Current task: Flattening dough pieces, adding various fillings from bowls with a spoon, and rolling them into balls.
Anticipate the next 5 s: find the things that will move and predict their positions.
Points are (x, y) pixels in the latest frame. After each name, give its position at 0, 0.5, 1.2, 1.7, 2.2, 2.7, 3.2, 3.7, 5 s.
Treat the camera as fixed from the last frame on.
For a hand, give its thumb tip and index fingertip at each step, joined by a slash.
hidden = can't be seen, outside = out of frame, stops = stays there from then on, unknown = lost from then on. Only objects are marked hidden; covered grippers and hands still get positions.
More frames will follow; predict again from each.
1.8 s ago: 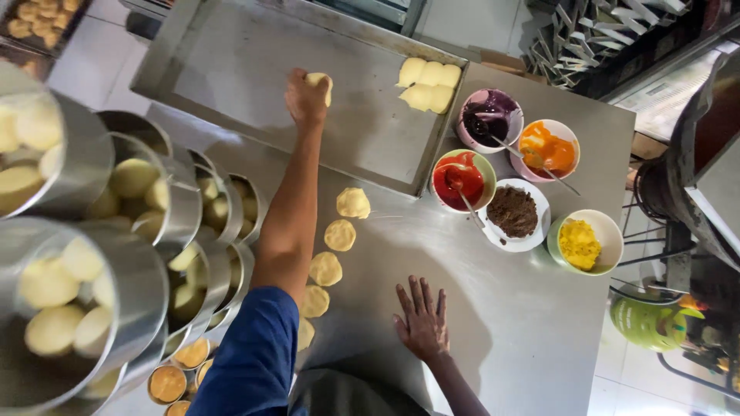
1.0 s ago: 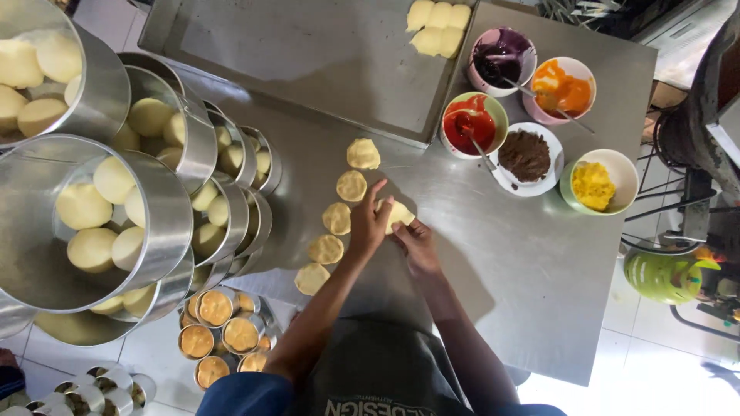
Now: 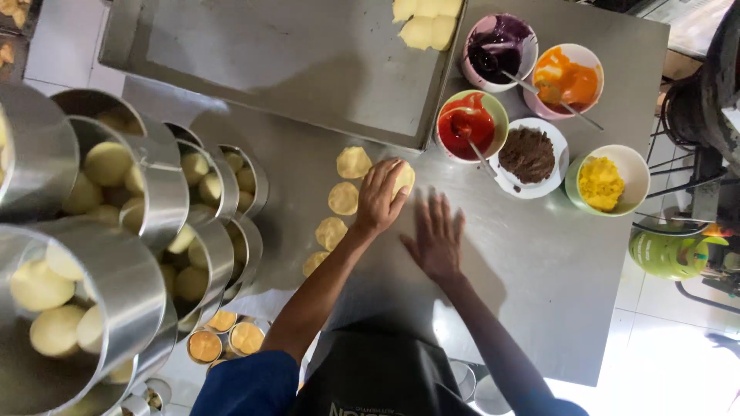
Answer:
pale dough piece: (405, 8) (405, 8) (407, 4) (355, 0) (345, 22) (401, 213) (395, 260) (379, 213) (384, 221)
left hand: (408, 185)/(403, 160) (391, 46)/(377, 38) outside/(400, 10) outside/(343, 8) (344, 17)/(332, 26) (402, 201)/(395, 197) (383, 243)/(378, 225) (404, 242)/(393, 214) (417, 29)/(410, 42)
right hand: (400, 236)/(420, 201) (420, 250)/(437, 218) (419, 251)/(436, 218) (418, 253)/(437, 219) (420, 253)/(438, 220) (418, 247)/(429, 224) (397, 261)/(397, 257) (382, 261)/(382, 229) (425, 268)/(435, 235)

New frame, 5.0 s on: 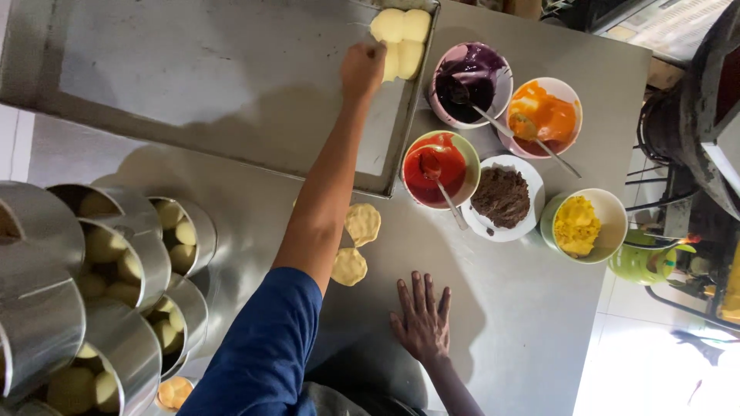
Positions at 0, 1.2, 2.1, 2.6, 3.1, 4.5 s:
pale dough piece: (387, 61) (326, 110) (352, 323) (343, 334) (339, 302) (338, 301)
left hand: (382, 47)/(375, 60) (326, 103)/(312, 105) (350, 314)/(347, 306) (312, 338)/(315, 309) (352, 334)/(341, 306) (383, 92)/(364, 81)
right hand: (391, 315)/(402, 280) (390, 315)/(402, 283) (354, 341)/(358, 300) (352, 334)/(348, 319) (352, 343)/(351, 307) (389, 324)/(406, 290)

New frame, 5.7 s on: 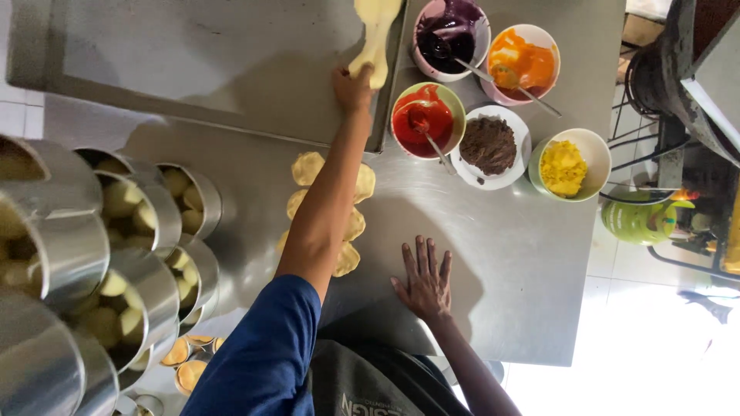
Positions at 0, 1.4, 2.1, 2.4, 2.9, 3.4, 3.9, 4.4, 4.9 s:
pale dough piece: (370, 67) (351, 317) (338, 299) (343, 305) stops
pale dough piece: (370, 8) (370, 8) (370, 8) (370, 8) (370, 8) (381, 24) (361, 39) (331, 72) (318, 103)
left hand: (367, 65)/(353, 68) (330, 318)/(331, 308) (340, 322)/(330, 297) (354, 251)/(344, 228) (362, 73)/(338, 48) (384, 15)/(367, 29) (357, 30)/(347, 37) (326, 60)/(315, 66) (317, 90)/(304, 95)
right hand: (393, 279)/(408, 245) (353, 326)/(354, 310) (378, 327)/(368, 299) (412, 300)/(419, 273) (418, 309)/(426, 278) (416, 312)/(425, 281) (416, 305)/(424, 274) stops

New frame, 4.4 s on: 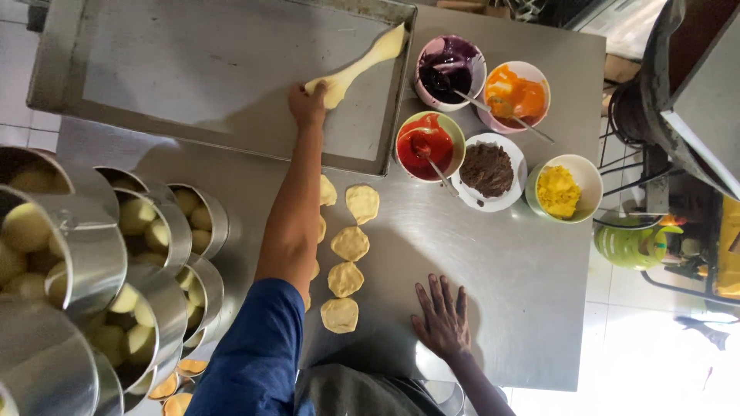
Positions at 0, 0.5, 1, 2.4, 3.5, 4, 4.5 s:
pale dough piece: (327, 91) (315, 118) (389, 309) (325, 358) stops
left hand: (323, 81)/(312, 87) (315, 107)/(302, 112) (392, 290)/(386, 261) (335, 392)/(330, 358) (212, 360)/(199, 362) (216, 355)/(193, 357) (217, 353)/(195, 354)
right hand: (413, 317)/(421, 285) (414, 314)/(420, 283) (398, 313)/(399, 285) (341, 399)/(330, 365) (452, 163)/(443, 159) (443, 165)/(431, 161) (466, 174)/(455, 167)

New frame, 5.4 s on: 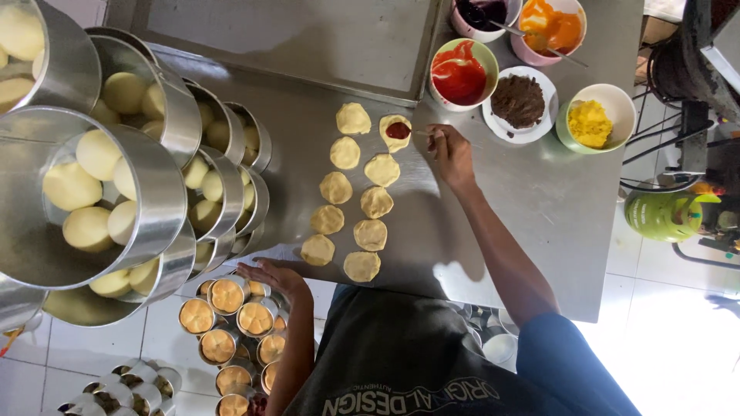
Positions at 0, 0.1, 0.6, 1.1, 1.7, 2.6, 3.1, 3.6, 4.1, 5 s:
metal spoon with red jam: (417, 133) (421, 133) (428, 141) (486, 83) (474, 72) (475, 77) (380, 114) (373, 105) (386, 123) (486, 92)
left hand: (261, 262)/(240, 261) (261, 262)/(240, 261) (261, 262)/(239, 262) (257, 264)/(238, 263) (253, 269)/(236, 267) (257, 263)/(238, 266) (259, 265)/(239, 267) (260, 265)/(240, 264) (256, 263)/(240, 266) (282, 278)/(289, 266)
right hand: (440, 129)/(429, 127) (439, 130)/(429, 129) (461, 153)/(455, 151) (519, 96)/(512, 90) (495, 72)/(487, 69) (510, 90)/(500, 83) (404, 110)/(391, 110) (388, 107)/(380, 107) (421, 131)/(410, 130) (523, 80)/(530, 71)

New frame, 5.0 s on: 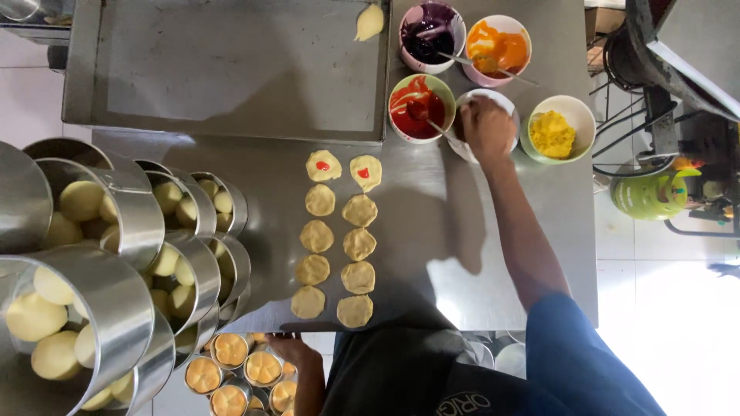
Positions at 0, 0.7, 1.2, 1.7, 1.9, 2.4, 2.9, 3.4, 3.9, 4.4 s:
metal spoon with purple jam: (452, 57) (446, 43) (436, 37) (456, 45) (468, 45) (393, 182) (384, 212) (396, 202) (397, 205) (437, 103)
left hand: (265, 338)/(272, 321) (263, 343)/(270, 325) (263, 338)/(267, 323) (259, 341)/(263, 323) (265, 330)/(262, 325) (256, 328)/(270, 317) (264, 329)/(276, 313) (269, 328)/(282, 313) (273, 329)/(283, 314) (302, 319)/(300, 314)
right hand: (467, 108)/(472, 98) (460, 37)/(451, 38) (453, 35)/(440, 31) (482, 51)/(469, 45) (495, 54)/(480, 48) (435, 178)/(419, 178) (402, 203)/(393, 204) (434, 193)/(419, 194) (429, 199)/(420, 201) (488, 107)/(474, 109)

